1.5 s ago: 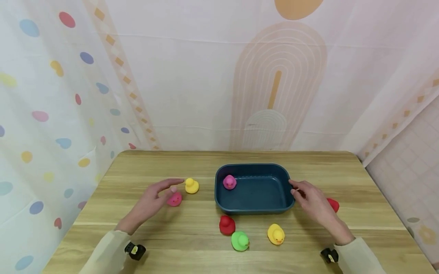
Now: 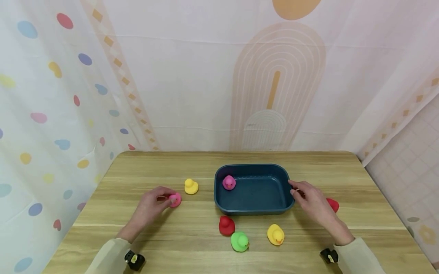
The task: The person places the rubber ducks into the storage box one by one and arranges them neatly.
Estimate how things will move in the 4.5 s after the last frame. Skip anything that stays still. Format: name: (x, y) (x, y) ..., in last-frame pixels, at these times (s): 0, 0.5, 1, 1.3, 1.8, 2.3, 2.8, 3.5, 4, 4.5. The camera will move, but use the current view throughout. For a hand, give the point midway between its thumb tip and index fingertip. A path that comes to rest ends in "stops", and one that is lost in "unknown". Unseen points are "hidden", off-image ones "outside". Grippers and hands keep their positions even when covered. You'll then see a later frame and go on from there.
pink rubber duck: (175, 199) (180, 197) (192, 196) (200, 194) (214, 189) (227, 186) (233, 182) (241, 181) stops
left hand: (166, 196) (170, 194) (182, 193) (189, 192) (204, 188) (216, 185) (224, 181) (232, 178) stops

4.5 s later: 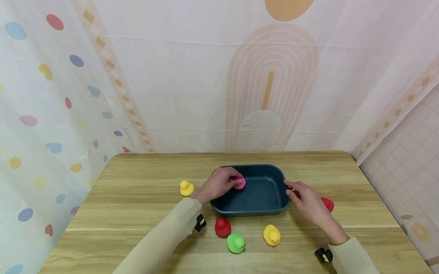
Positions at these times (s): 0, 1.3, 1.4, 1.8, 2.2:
left hand: (231, 179) (232, 180) (232, 179) (228, 175) (219, 176)

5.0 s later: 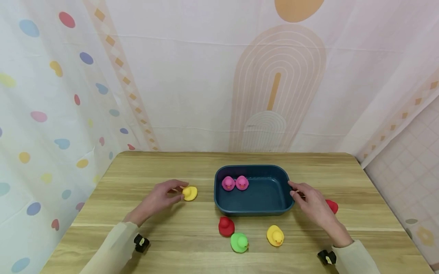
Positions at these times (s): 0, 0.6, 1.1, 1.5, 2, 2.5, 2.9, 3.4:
yellow rubber duck: (190, 193) (192, 197) (191, 198) (192, 198) (200, 197) (209, 194) (219, 191) (231, 185)
left hand: (177, 190) (180, 194) (181, 196) (182, 196) (190, 195) (199, 192) (208, 190) (220, 186)

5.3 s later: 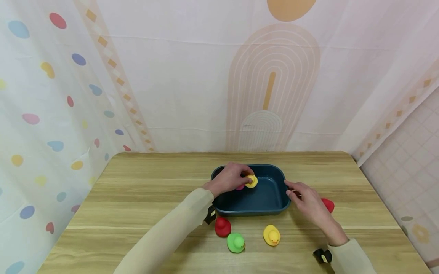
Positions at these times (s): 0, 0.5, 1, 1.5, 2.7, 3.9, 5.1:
left hand: (243, 178) (244, 180) (244, 181) (245, 175) (210, 185) (205, 192) (205, 192)
right hand: (275, 186) (275, 186) (275, 186) (275, 187) (276, 187) (271, 204) (260, 234)

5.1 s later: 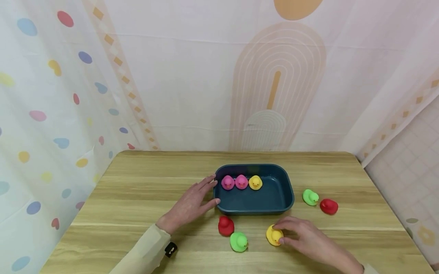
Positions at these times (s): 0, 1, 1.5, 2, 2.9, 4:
yellow rubber duck: (275, 235) (271, 226) (272, 214) (271, 203) (273, 188) (270, 179)
right hand: (263, 233) (261, 226) (262, 215) (262, 203) (264, 188) (261, 180)

